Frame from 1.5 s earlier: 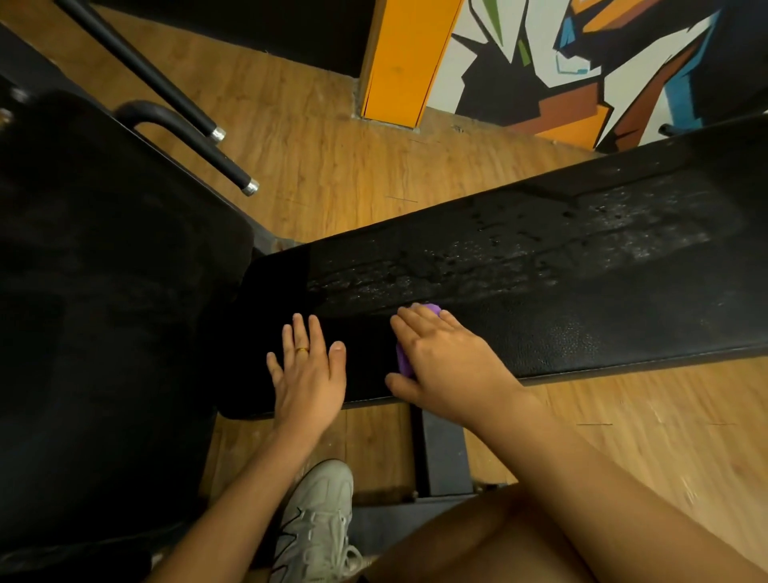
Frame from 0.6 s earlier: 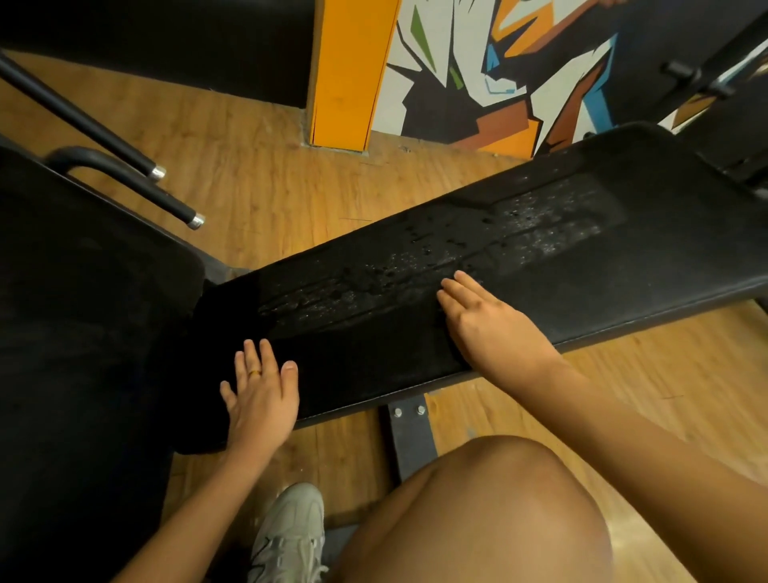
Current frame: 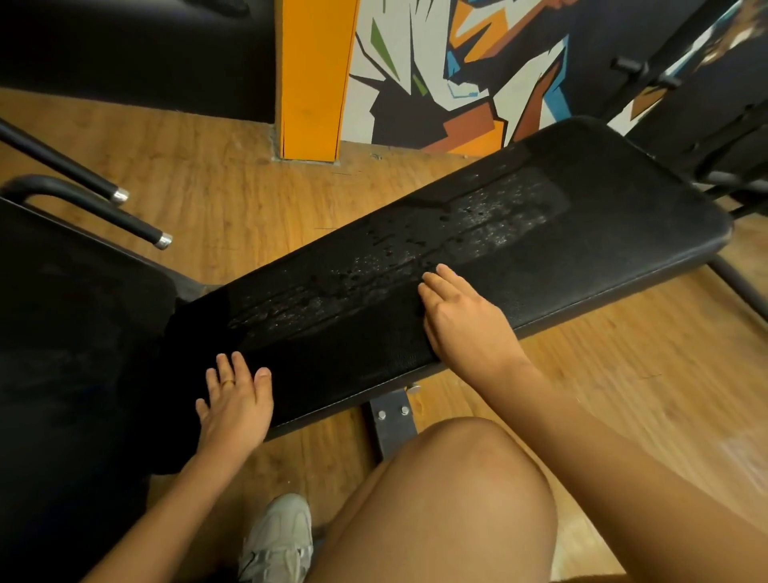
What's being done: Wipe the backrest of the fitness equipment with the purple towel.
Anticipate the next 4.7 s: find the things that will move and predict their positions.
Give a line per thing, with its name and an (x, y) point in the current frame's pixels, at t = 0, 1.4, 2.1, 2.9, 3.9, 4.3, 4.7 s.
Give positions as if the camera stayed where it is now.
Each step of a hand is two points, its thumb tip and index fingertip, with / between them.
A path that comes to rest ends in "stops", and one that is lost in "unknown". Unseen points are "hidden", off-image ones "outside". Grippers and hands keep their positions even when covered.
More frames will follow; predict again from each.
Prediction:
left hand: (259, 367)/(232, 353) (398, 294)/(374, 262) stops
right hand: (433, 328)/(435, 296) (552, 192)/(541, 168) (508, 150)/(509, 154) (565, 238)/(568, 210) (479, 310)/(468, 271) (466, 316)/(458, 275) (438, 299)/(445, 255)

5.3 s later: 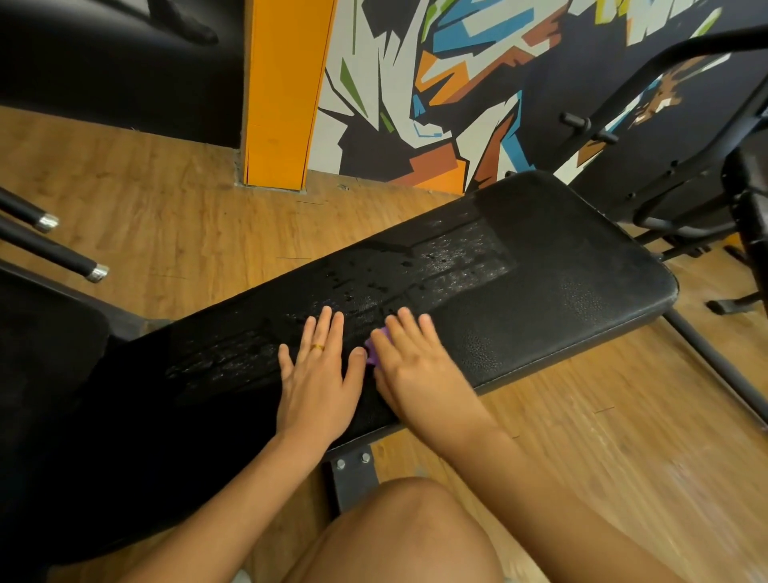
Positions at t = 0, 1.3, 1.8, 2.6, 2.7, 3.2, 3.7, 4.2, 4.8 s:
purple towel: (374, 347) (421, 342) (418, 335) (310, 383) (281, 399) (288, 383) (220, 402) (223, 399) (155, 425)
left hand: (356, 346)/(336, 308) (440, 346)/(395, 305) (417, 349)/(400, 303) (303, 402)/(303, 354) (277, 415)/(276, 372) (283, 401)/(293, 363) (217, 418)/(221, 387) (226, 415)/(229, 378) (153, 437)/(152, 400)
right hand: (388, 359)/(391, 335) (448, 300)/(465, 266) (449, 302)/(467, 270) (449, 302)/(468, 271) (449, 303)/(468, 272) (448, 304)/(469, 273) (451, 304)/(469, 273) (373, 342)/(379, 295) (340, 361)/(349, 322)

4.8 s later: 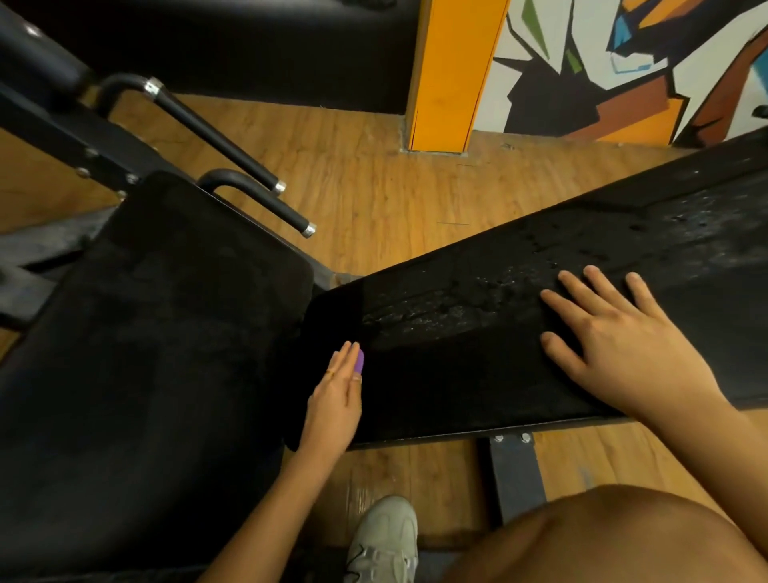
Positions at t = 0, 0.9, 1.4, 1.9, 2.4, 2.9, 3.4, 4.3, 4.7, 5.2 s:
purple towel: (358, 362) (355, 361) (368, 280) (366, 360) (378, 279) (373, 368) (461, 359) (429, 401) (394, 347) (471, 348)
left hand: (356, 371)/(354, 340) (353, 373)/(351, 341) (367, 284)/(363, 262) (363, 369)/(360, 335) (376, 285)/(371, 263) (372, 378)/(364, 343) (458, 371)/(455, 328) (404, 403)/(438, 376) (381, 363)/(398, 326) (480, 362)/(457, 322)

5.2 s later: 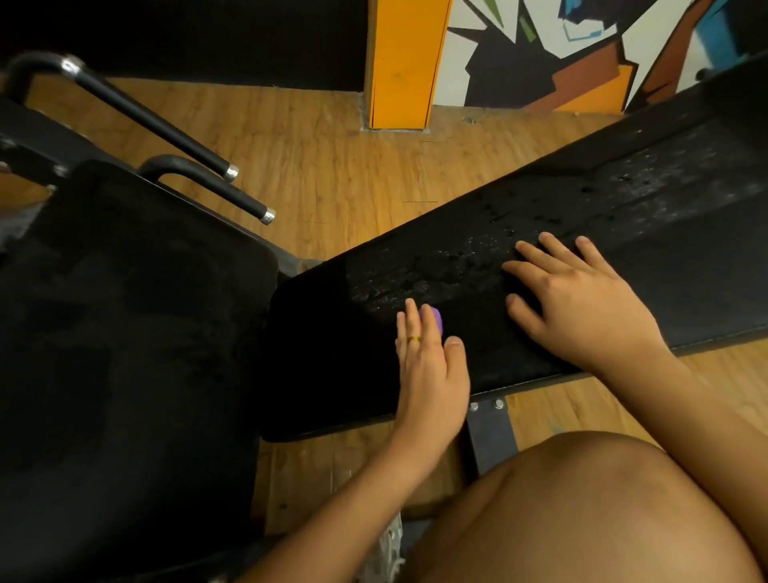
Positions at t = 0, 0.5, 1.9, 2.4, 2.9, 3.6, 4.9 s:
purple towel: (436, 321) (377, 328) hidden (524, 265) (584, 244) (711, 208) hidden
left hand: (445, 334)/(421, 296) (379, 346)/(361, 311) (357, 345)/(341, 319) (359, 345)/(343, 319) (385, 331)/(364, 303) (531, 314)/(507, 266) (533, 311)/(511, 263)
right hand: (509, 297)/(507, 262) (508, 297)/(506, 265) (396, 344)/(401, 296) (512, 304)/(495, 254) (579, 296)/(552, 243) (687, 258)/(672, 227) (716, 143)/(700, 126)

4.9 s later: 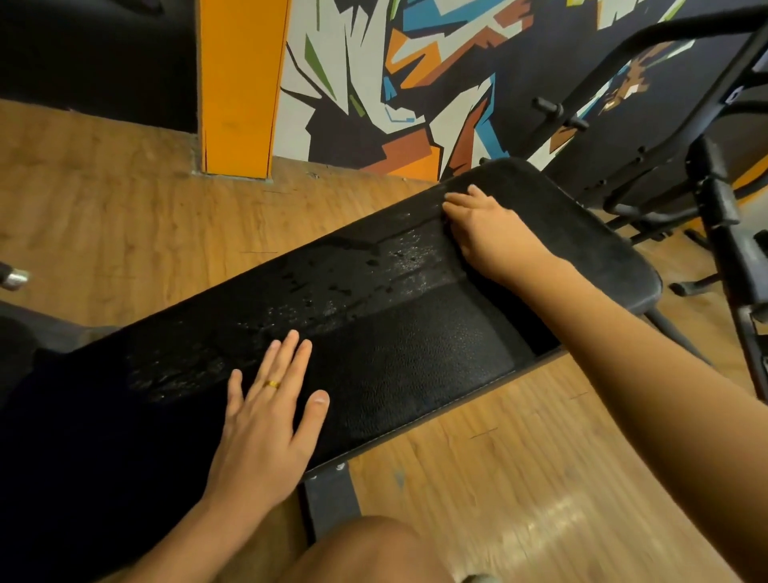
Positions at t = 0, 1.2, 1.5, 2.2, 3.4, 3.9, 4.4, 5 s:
purple towel: hidden (444, 285) hidden hidden (404, 346) (370, 348) (382, 275) (352, 342)
left hand: (318, 389)/(304, 336) (317, 390)/(304, 337) (317, 391)/(302, 336) (316, 391)/(302, 336) (428, 343)/(385, 291) (374, 366)/(359, 306) (415, 302)/(408, 256) (356, 345)/(340, 295)
right hand: (455, 228)/(447, 213) (432, 328)/(428, 305) (490, 285)/(491, 264) (422, 326)/(425, 287) (445, 288)/(449, 258) (447, 290)/(452, 266) (447, 292)/(454, 269) (445, 290)/(452, 263)

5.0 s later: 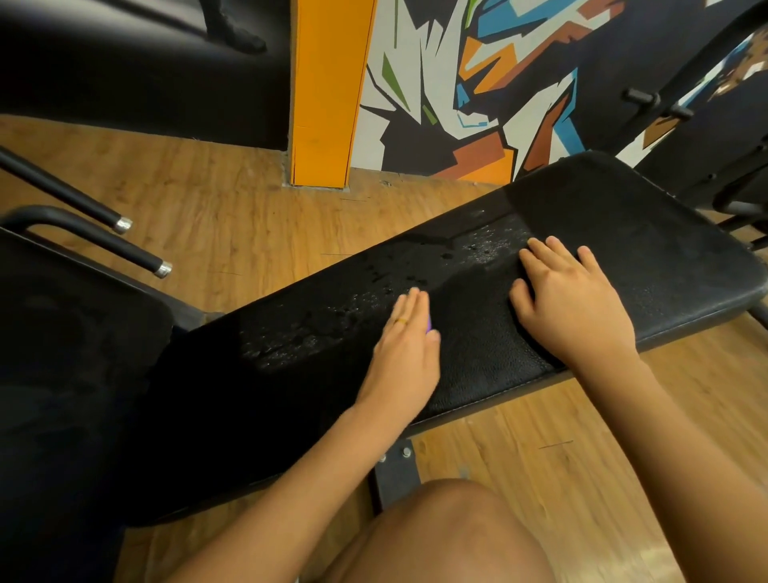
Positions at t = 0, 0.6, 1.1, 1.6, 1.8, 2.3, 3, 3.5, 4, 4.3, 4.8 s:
purple towel: (428, 325) (307, 373) (307, 369) (241, 393) (242, 393) (238, 375) (244, 315) (243, 352) (244, 349) (248, 433) (254, 303)
left hand: (433, 327)/(419, 282) (302, 387)/(298, 347) (308, 381)/(300, 346) (239, 408)/(233, 374) (242, 405)/(236, 370) (235, 386)/(233, 353) (243, 321)/(239, 299) (239, 360)/(235, 333) (243, 360)/(239, 327) (246, 447)/(245, 406) (251, 308)/(250, 288)
right hand: (519, 280)/(527, 256) (520, 281)/(530, 261) (403, 321)/(407, 283) (403, 322)/(408, 282) (404, 322)/(411, 290) (404, 325)/(414, 297) (405, 325)/(415, 296) (406, 326)/(415, 296) (404, 325)/(410, 299) stops

